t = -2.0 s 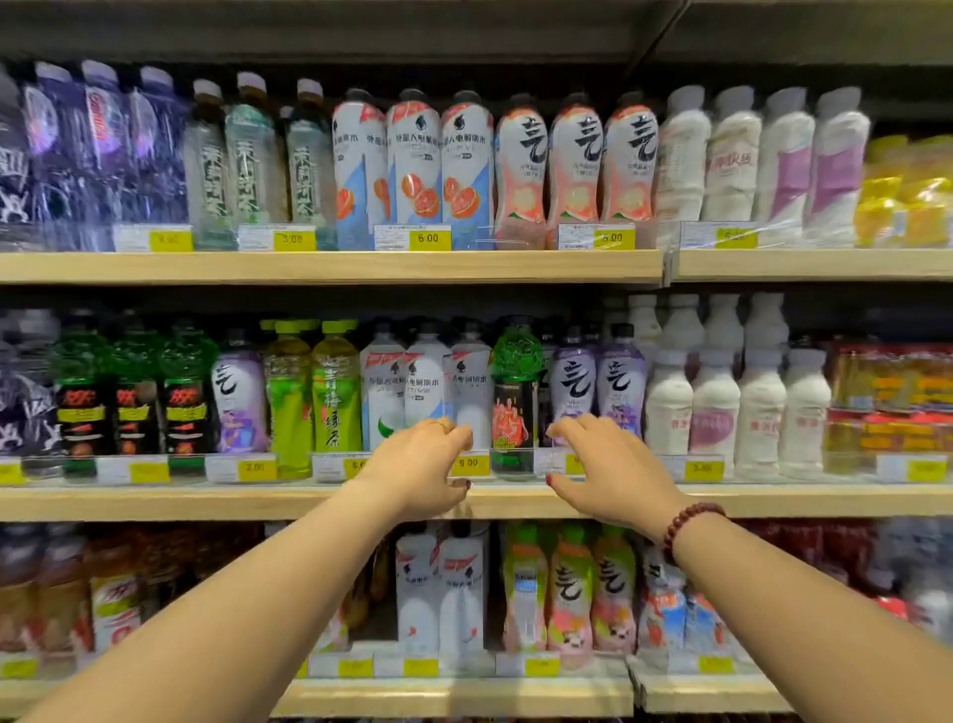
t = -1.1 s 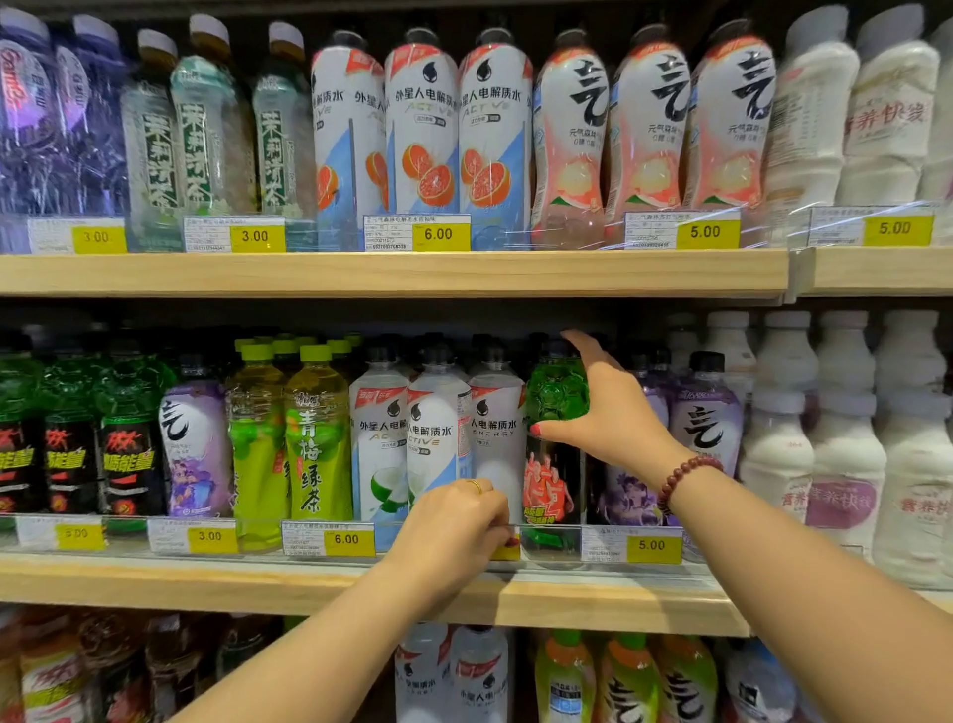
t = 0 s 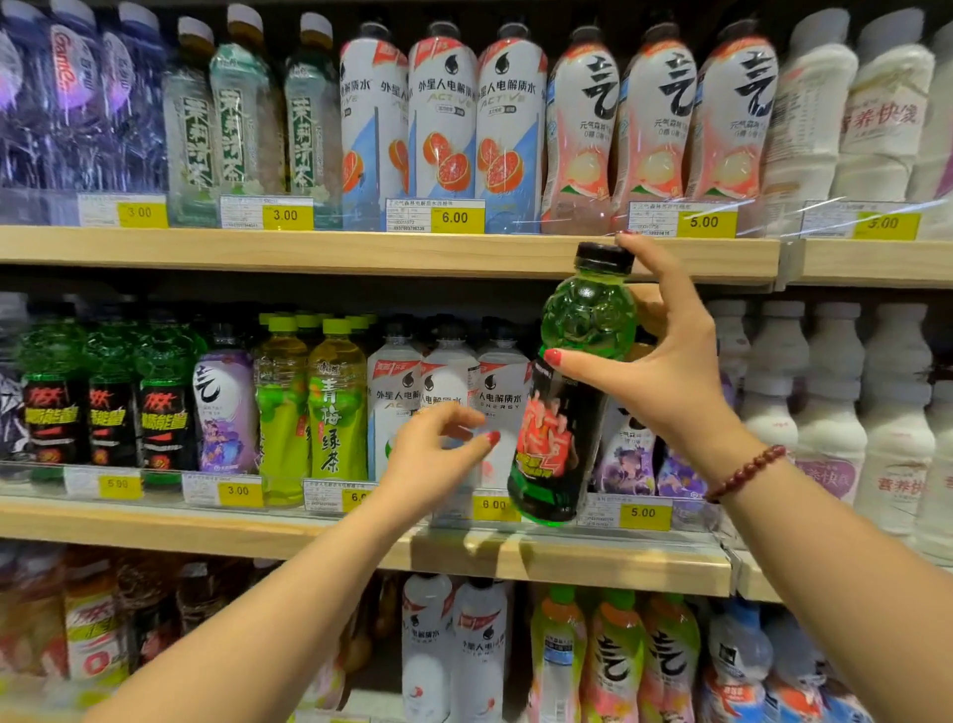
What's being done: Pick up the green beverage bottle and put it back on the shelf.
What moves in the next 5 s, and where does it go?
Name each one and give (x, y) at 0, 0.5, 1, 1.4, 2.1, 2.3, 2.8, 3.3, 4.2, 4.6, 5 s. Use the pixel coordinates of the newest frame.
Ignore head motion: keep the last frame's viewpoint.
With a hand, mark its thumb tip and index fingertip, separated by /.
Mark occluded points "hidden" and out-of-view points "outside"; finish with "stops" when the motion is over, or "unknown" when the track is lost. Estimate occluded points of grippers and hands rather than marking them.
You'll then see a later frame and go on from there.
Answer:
green bottle with black cap and black-red label: (572, 388) (445, 484) (269, 537) (56, 472) (66, 350) (72, 358) (114, 367) (161, 384) (176, 399) stops
left hand: (493, 429)/(488, 422) (465, 503)/(454, 462) (297, 564)/(275, 521) (98, 486)/(63, 454) (106, 376)/(67, 354) (115, 383)/(69, 359) (149, 389)/(117, 361) (178, 406)/(159, 385) (173, 428)/(158, 412) (158, 441)/(149, 442) (200, 475)/(187, 472)
right hand: (550, 353)/(612, 237) (423, 439)/(452, 316) (264, 484)/(286, 371) (235, 498)/(250, 466) (246, 493)/(265, 479) (246, 493)/(264, 480) (250, 495)/(265, 483) (249, 496)/(265, 482) (250, 497)/(265, 482) (242, 495)/(260, 484) (186, 379)/(223, 316)

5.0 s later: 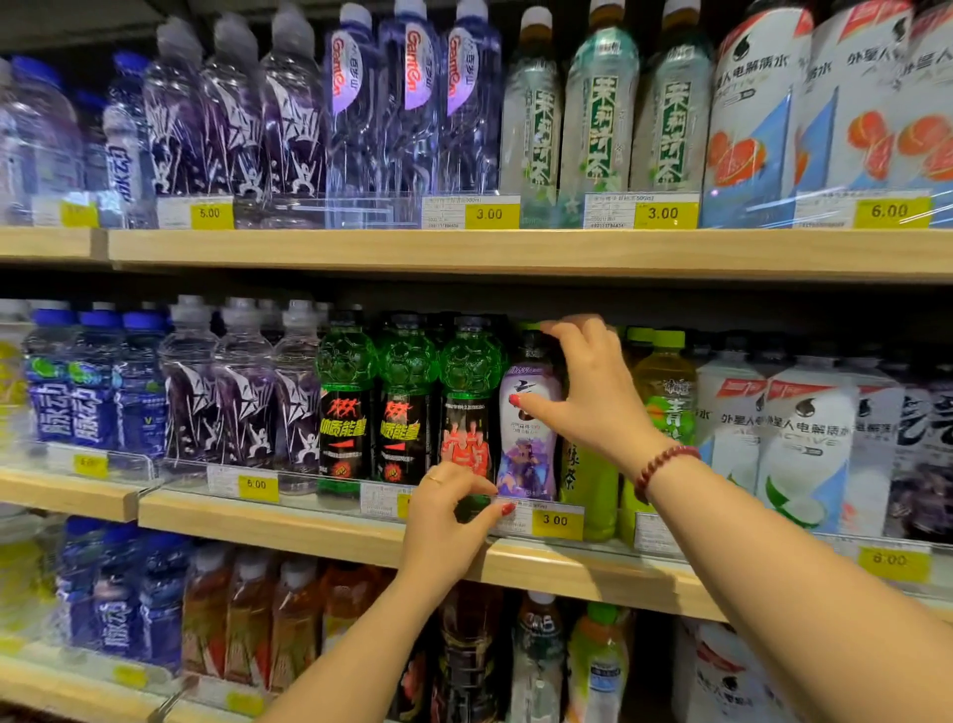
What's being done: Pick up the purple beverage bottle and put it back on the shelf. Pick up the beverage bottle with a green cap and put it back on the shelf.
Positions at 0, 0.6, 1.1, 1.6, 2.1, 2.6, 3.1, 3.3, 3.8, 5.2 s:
purple and white beverage bottle: (529, 420) (529, 422) (558, 402) (903, 382) outside outside (933, 464) stops
left hand: (510, 500)/(498, 496) (511, 501)/(499, 498) (513, 500)/(502, 490) (747, 524)/(731, 496) (842, 535)/(803, 536) (838, 536)/(800, 535) (837, 540)/(802, 537) (833, 540)/(803, 536) (836, 541)/(804, 537) outside/(603, 708)
right hand: (515, 395)/(543, 326) (506, 431)/(533, 326) (538, 403)/(585, 291) (881, 354)/outside outside (929, 443)/outside (926, 476)/outside (914, 491)/outside (935, 501)/(947, 480) outside/(705, 708)

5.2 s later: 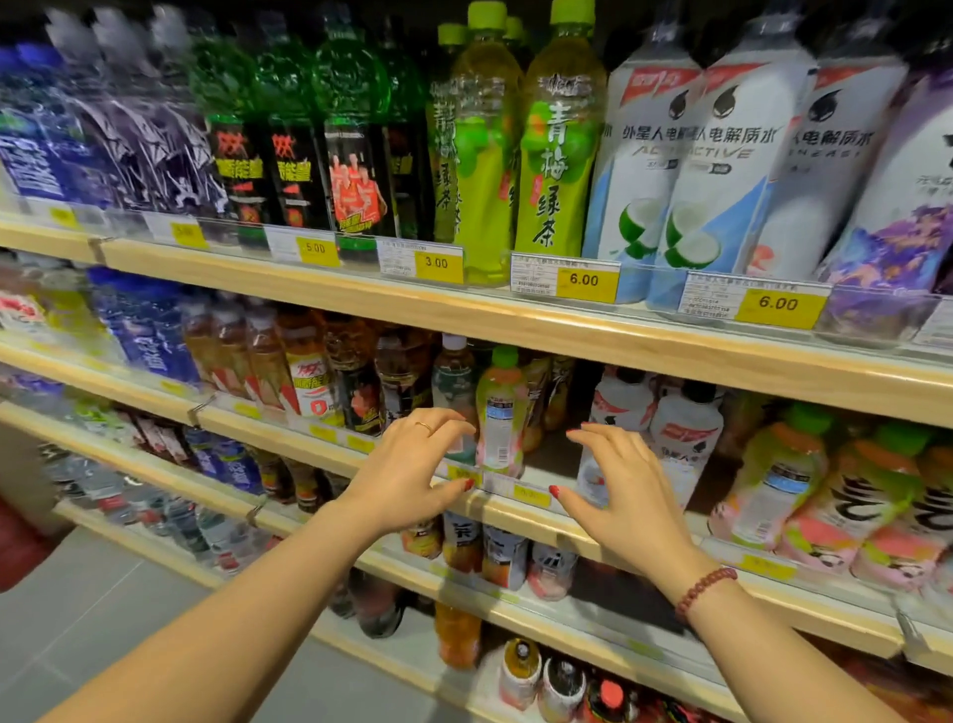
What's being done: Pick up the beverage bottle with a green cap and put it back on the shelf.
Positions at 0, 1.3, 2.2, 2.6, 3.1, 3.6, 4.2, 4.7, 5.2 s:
green-capped bottle with green and pink label: (502, 413) (500, 418) (815, 541) (834, 508) (818, 487) (766, 473) (760, 478) (762, 479) (752, 487)
left hand: (475, 474)/(477, 424) (448, 487)/(463, 453) (655, 550)/(659, 511) (657, 541)/(649, 517) (655, 526)/(645, 523) (656, 522)/(646, 517) (657, 520)/(643, 517) (657, 521)/(646, 514) (530, 520)/(526, 492)
right hand: (556, 486)/(566, 432) (481, 441)/(520, 415) (764, 551)/(835, 508) (793, 518)/(853, 478) (773, 488)/(823, 470) (730, 475)/(780, 482) (711, 502)/(777, 508) (734, 524)/(774, 510) (614, 556)/(625, 519)

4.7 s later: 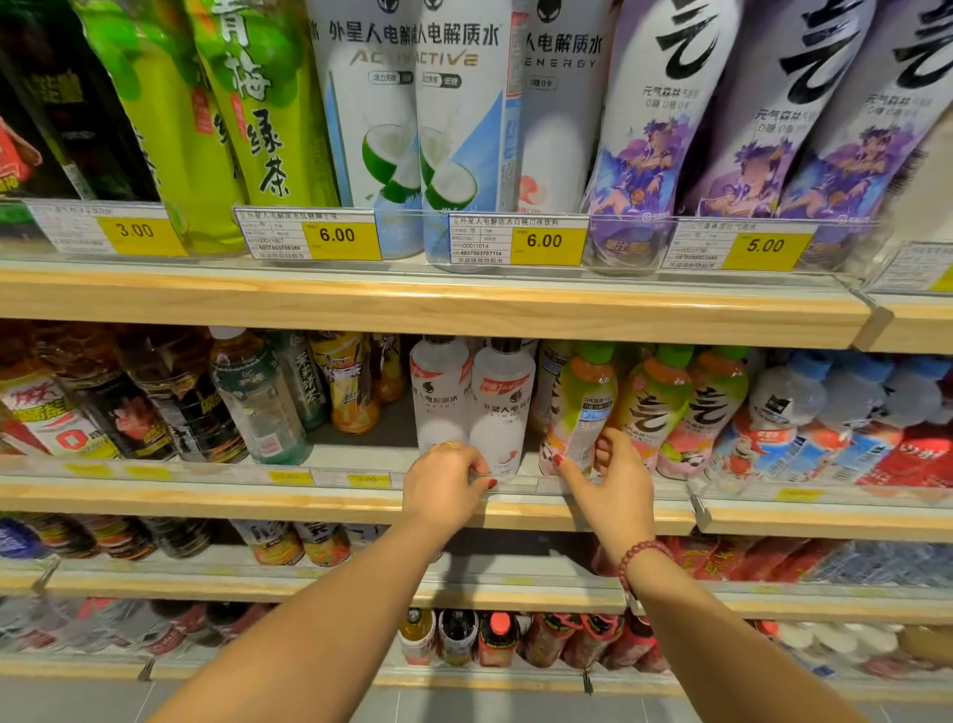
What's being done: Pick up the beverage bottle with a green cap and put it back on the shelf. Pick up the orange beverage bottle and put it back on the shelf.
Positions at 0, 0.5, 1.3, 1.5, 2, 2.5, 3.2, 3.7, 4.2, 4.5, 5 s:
green-capped bottle with green and pink label: (579, 410) (557, 415) stops
orange drink bottle with black cap and black label: (182, 395) (182, 395) (182, 395) (186, 385) (150, 390) (76, 403) (46, 537) (38, 546) (50, 617) (84, 574) (109, 551)
left hand: (495, 472)/(486, 467) (363, 509)/(356, 480) (188, 397)/(138, 378) (208, 386)/(146, 367) (180, 404)/(100, 366) (127, 423)/(7, 380) (84, 544)/(41, 467) (34, 530)/(68, 475) (66, 487)/(74, 458) (76, 472)/(73, 462) (85, 470)/(69, 465)
right hand: (559, 458)/(592, 435) (452, 523)/(461, 481) (295, 474)/(324, 473) (297, 469)/(326, 474) (303, 464)/(338, 457) (303, 463)/(333, 457) (13, 520)/(70, 461) (48, 528)/(78, 490) (88, 594)/(130, 567) (107, 566)/(169, 549) (117, 553)/(179, 539)

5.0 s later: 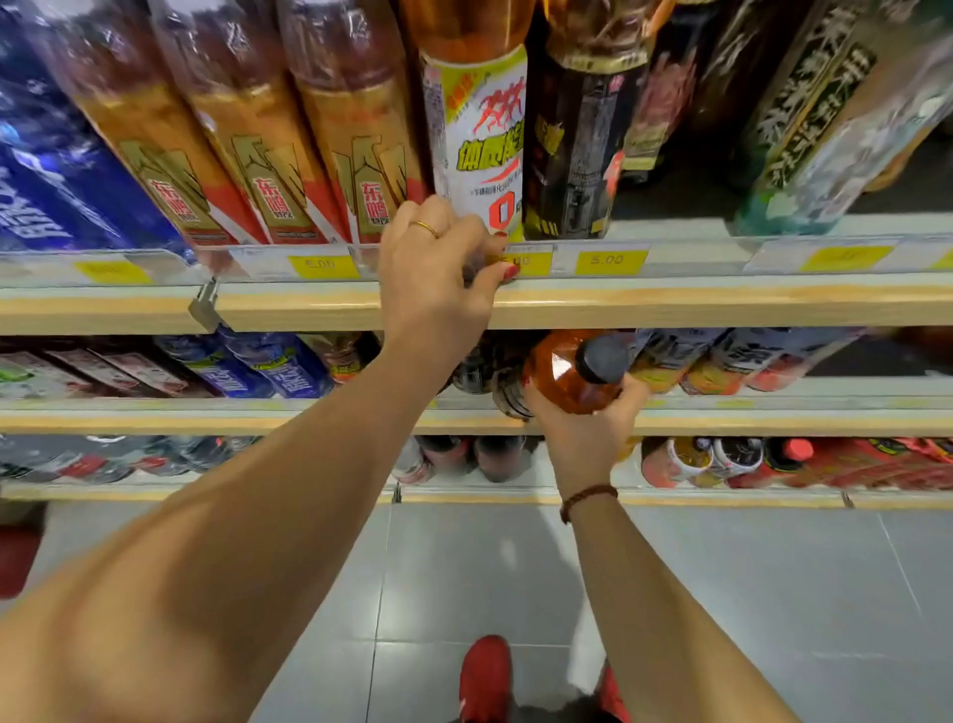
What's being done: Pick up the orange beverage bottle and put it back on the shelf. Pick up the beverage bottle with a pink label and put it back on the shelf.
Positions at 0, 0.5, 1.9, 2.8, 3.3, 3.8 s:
orange drink bottle with black cap and black label: (563, 376) (554, 361) (541, 344) (524, 347) stops
left hand: (504, 265)/(484, 256) (506, 262)/(480, 253) (504, 239)/(486, 236) (515, 302)/(499, 249) (726, 487)/(719, 389) (821, 474)/(817, 396)
right hand: (526, 382)/(601, 362) (513, 369)/(579, 347) (527, 359)/(558, 363) (641, 412)/(662, 376) (927, 491)/outside outside

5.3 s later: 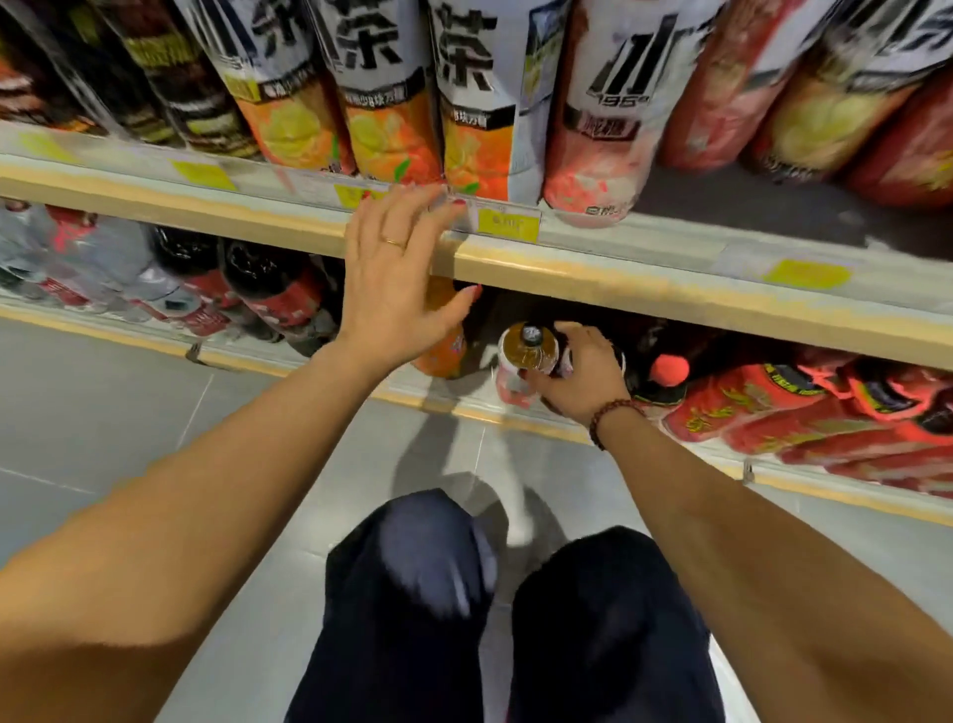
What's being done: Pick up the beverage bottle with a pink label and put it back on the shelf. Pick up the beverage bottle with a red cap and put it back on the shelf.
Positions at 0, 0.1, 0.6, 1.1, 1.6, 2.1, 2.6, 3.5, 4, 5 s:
iced tea bottle with pink and white label: (524, 365) (524, 365) (524, 365) (508, 370) (514, 387) (589, 345) (897, 80) (766, 107) (765, 109) (769, 101)
left hand: (477, 282)/(455, 211) (491, 274)/(451, 200) (497, 274)/(452, 190) (505, 278)/(456, 195) (503, 283)/(456, 194) (500, 276)/(454, 192) (500, 278)/(458, 199) (568, 250)/(551, 191) (616, 230)/(591, 222) (610, 228)/(585, 220)
right hand: (526, 377)/(554, 331) (519, 366)/(552, 328) (494, 361)/(535, 305) (487, 386)/(509, 333) (487, 397)/(514, 333) (578, 353)/(639, 247) (881, 32)/outside (679, 160)/(732, 148) (681, 164)/(772, 158) (567, 378)/(608, 351)

